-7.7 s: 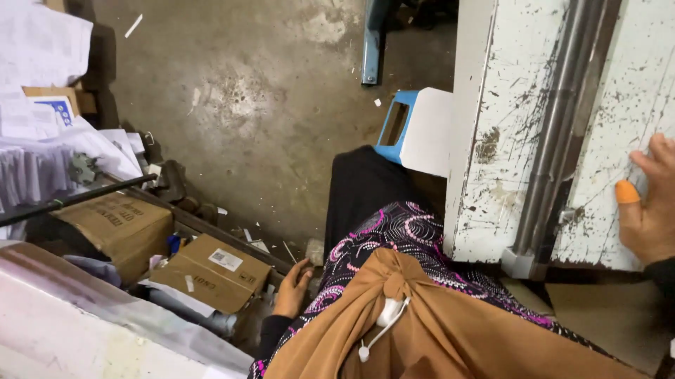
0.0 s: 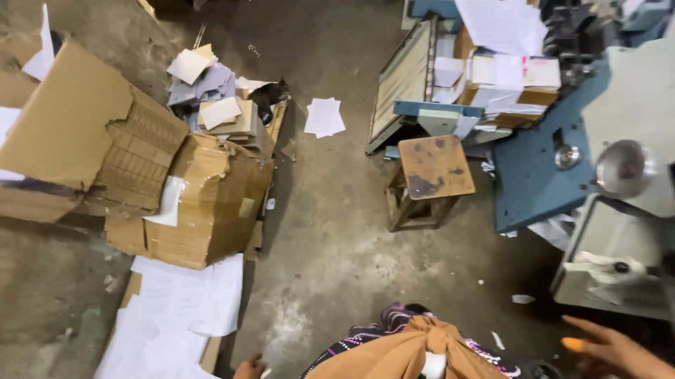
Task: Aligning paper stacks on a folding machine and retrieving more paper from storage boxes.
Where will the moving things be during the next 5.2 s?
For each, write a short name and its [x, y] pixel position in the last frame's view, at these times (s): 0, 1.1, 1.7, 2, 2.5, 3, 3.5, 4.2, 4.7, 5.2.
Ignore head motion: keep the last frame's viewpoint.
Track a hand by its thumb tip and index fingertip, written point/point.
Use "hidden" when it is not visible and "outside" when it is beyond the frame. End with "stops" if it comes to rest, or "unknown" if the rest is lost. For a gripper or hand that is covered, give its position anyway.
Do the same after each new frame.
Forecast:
small bunch of printed white sheets: [324, 117] [324, 117] [324, 117] [324, 117] [324, 117] [324, 118] [325, 113] [325, 112] [312, 64] [341, 1]
left hand: [268, 361]/[264, 350] [253, 157]/[254, 152] [286, 96]/[278, 95] [289, 103]/[282, 106] [285, 87]/[278, 88] [278, 87]/[270, 91] [279, 94]/[274, 97] [278, 106]/[276, 104] [298, 64]/[291, 53] outside
right hand: [567, 343]/[561, 319] [328, 93]/[334, 87] [333, 68]/[336, 64] [333, 81]/[338, 77] [334, 94]/[333, 92] [335, 103]/[331, 96] [334, 97]/[330, 91] [332, 99]/[332, 99] [338, 49]/[331, 44] outside

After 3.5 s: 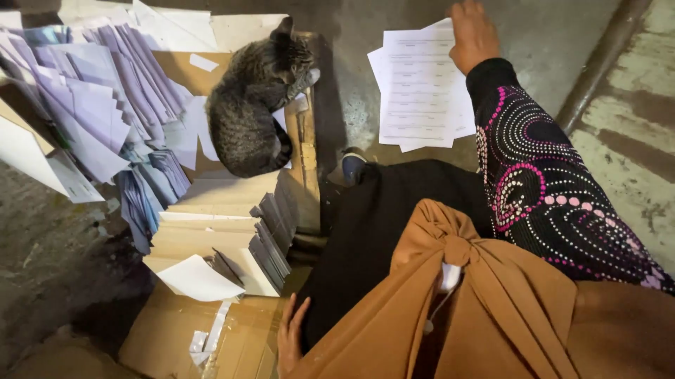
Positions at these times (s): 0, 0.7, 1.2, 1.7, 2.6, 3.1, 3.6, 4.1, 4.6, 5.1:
small bunch of printed white sheets: [424, 87] [424, 84] [429, 260] hidden hidden hidden hidden hidden hidden hidden
left hand: [322, 338]/[305, 301] [328, 334]/[317, 307] outside unknown
right hand: [464, 46]/[451, 19] [456, 72]/[457, 68] outside unknown

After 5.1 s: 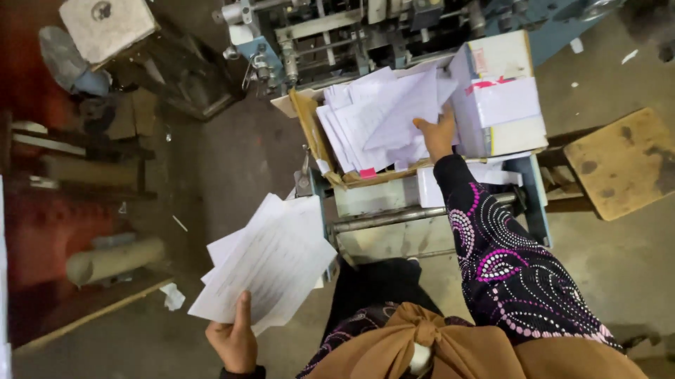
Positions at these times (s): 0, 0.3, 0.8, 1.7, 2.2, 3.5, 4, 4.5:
small bunch of printed white sheets: [264, 261] [256, 240] [294, 184] [413, 86] [402, 101] [387, 114] [386, 121] [391, 117]
printed white form sheet: [269, 271] [262, 246] [296, 192] [413, 86] [403, 101] [390, 115] [390, 122] [397, 119]
loose pile of printed papers: [382, 118] [378, 102] [359, 84] [359, 84] [401, 108] [372, 83] [372, 96] [378, 91]
left hand: [246, 296]/[249, 303] [240, 275]/[234, 270] [265, 202]/[264, 199] [384, 99]/[373, 97] [371, 102]/[357, 85] [317, 102]/[332, 120] [315, 116]/[334, 130] [326, 119]/[343, 127]
right hand: [415, 120]/[434, 99] [341, 141]/[353, 113] [345, 216]/[356, 194] [438, 132]/[445, 120] [438, 133]/[451, 128] [411, 122]/[427, 109] [409, 131]/[422, 125] [411, 128]/[421, 123]

